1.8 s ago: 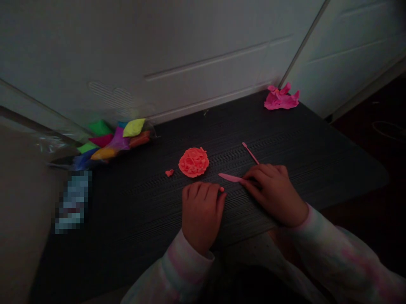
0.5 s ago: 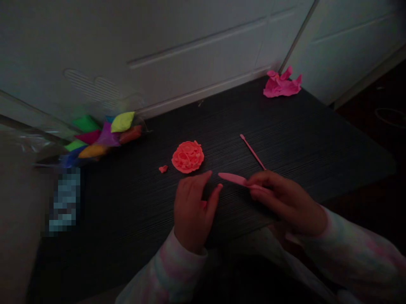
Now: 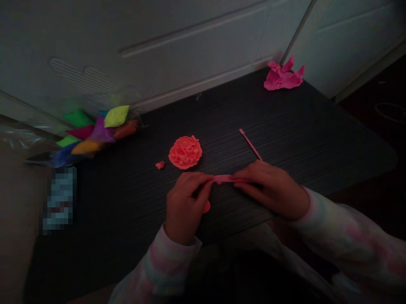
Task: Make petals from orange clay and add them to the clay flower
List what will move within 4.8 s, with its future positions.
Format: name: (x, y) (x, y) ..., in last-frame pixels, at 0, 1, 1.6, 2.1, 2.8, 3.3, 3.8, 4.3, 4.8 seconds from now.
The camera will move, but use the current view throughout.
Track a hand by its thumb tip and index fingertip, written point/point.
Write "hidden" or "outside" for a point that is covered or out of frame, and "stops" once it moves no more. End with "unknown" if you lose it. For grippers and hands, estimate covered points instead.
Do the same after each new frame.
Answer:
pink plastic clay knife: (232, 179) (228, 181) (227, 178) (223, 182) (224, 183) (224, 181) (223, 184) (234, 164) (234, 167)
left hand: (211, 183)/(214, 179) (213, 188)/(218, 184) (201, 184)/(207, 177) (210, 189)/(219, 181) (209, 190)/(220, 182) (197, 189)/(208, 183) (197, 189)/(207, 184) (188, 196)/(192, 188) (197, 208)/(200, 202)
right hand: (238, 186)/(231, 181) (235, 187)/(223, 183) (239, 184)/(223, 179) (236, 185)/(221, 182) (237, 187)/(221, 182) (236, 185)/(222, 180) (237, 187)/(222, 182) (241, 174)/(228, 167) (239, 173)/(234, 166)

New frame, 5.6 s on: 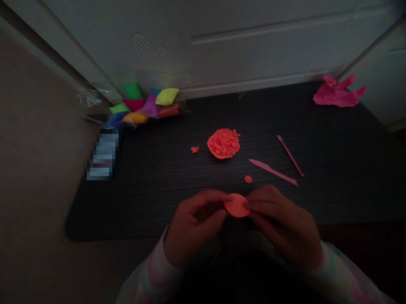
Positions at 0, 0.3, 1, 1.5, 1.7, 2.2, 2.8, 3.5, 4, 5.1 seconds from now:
larger flat orange clay disc: (237, 205) (238, 214) (238, 213) (228, 203) (229, 204) (225, 197) (220, 193) stops
small orange clay ball: (248, 179) (248, 179) (248, 179) (248, 179) (248, 179) (248, 179) (247, 179) (245, 193) (242, 209) (222, 226)
left hand: (225, 212)/(235, 201) (230, 225)/(241, 216) (230, 225)/(236, 218) (223, 206)/(217, 189) (224, 205)/(222, 199) (218, 200)/(222, 191) (215, 194)/(213, 177) (212, 192)/(212, 182) (245, 212)/(254, 217) (225, 222)/(234, 217)
right hand: (251, 214)/(242, 209) (253, 223)/(245, 218) (254, 224)/(249, 220) (241, 215)/(234, 208) (241, 214)/(235, 209) (235, 207)/(229, 202) (248, 183)/(246, 177) (247, 182)/(240, 181) (250, 217)/(239, 214) (258, 237)/(249, 228)

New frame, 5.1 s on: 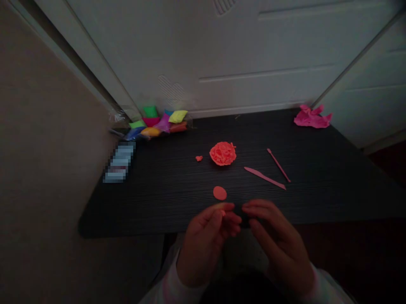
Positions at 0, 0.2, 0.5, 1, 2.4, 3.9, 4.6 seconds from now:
small orange clay ball: (222, 213) (225, 223) (227, 237) (229, 233) (226, 224) (230, 225) (219, 190)
left hand: (225, 209)/(232, 207) (230, 220)/(231, 213) (235, 234)/(232, 230) (235, 232)/(230, 222) (231, 227)/(231, 215) (234, 229)/(232, 226) (211, 201)/(210, 193)
right hand: (252, 225)/(243, 215) (253, 231)/(244, 220) (250, 234)/(245, 223) (251, 229)/(245, 220) (246, 227)/(239, 218) (237, 233)/(233, 227) (225, 197)/(221, 194)

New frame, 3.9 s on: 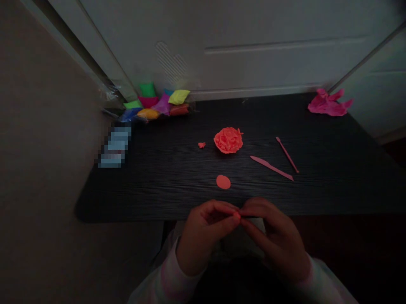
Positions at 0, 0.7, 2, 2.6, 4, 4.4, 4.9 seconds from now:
small orange clay ball: (237, 216) (226, 182) (224, 182) (224, 181) (231, 182) (228, 183) (233, 181)
left hand: (239, 219)/(237, 216) (214, 189)/(213, 182) (222, 187)/(221, 179) (220, 184)/(224, 178) (229, 180)/(227, 175) (227, 181)/(224, 174) (226, 181)/(220, 166)
right hand: (242, 223)/(238, 218) (228, 186)/(225, 183) (228, 186)/(225, 183) (235, 184)/(230, 178) (231, 186)/(227, 177) (231, 182)/(226, 184) (235, 181)/(231, 181)

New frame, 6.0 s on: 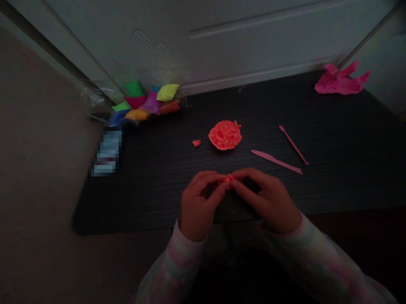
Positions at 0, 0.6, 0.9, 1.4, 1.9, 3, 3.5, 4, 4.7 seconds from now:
larger flat orange clay disc: (228, 181) (228, 182) (227, 181) (228, 182) (226, 169) (225, 169) (226, 168) (224, 166) (222, 168)
left hand: (227, 184)/(228, 179) (226, 182)/(227, 178) (224, 182)/(226, 178) (224, 184)/(228, 178) (223, 169)/(221, 164) (229, 170)/(224, 165) (227, 168)/(223, 166) (225, 168)/(223, 163) (220, 168)/(220, 161)
right hand: (231, 185)/(228, 182) (232, 182)/(227, 178) (234, 181)/(228, 178) (233, 183)/(226, 180) (232, 168)/(226, 163) (224, 165)/(222, 162) (224, 164)/(223, 164) (224, 164)/(222, 161) (225, 166)/(219, 166)

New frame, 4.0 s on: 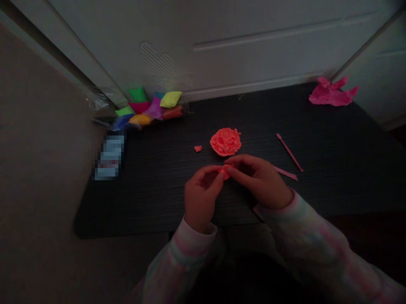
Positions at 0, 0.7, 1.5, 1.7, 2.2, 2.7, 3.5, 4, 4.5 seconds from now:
larger flat orange clay disc: (225, 172) (223, 174) (225, 174) (224, 174) (226, 173) (228, 173) (226, 178) stops
right hand: (225, 170)/(223, 167) (226, 172)/(220, 172) (226, 173)/(224, 171) (226, 174)/(221, 172) (226, 173)/(226, 171) (231, 171)/(230, 166) (228, 176)/(226, 177) stops

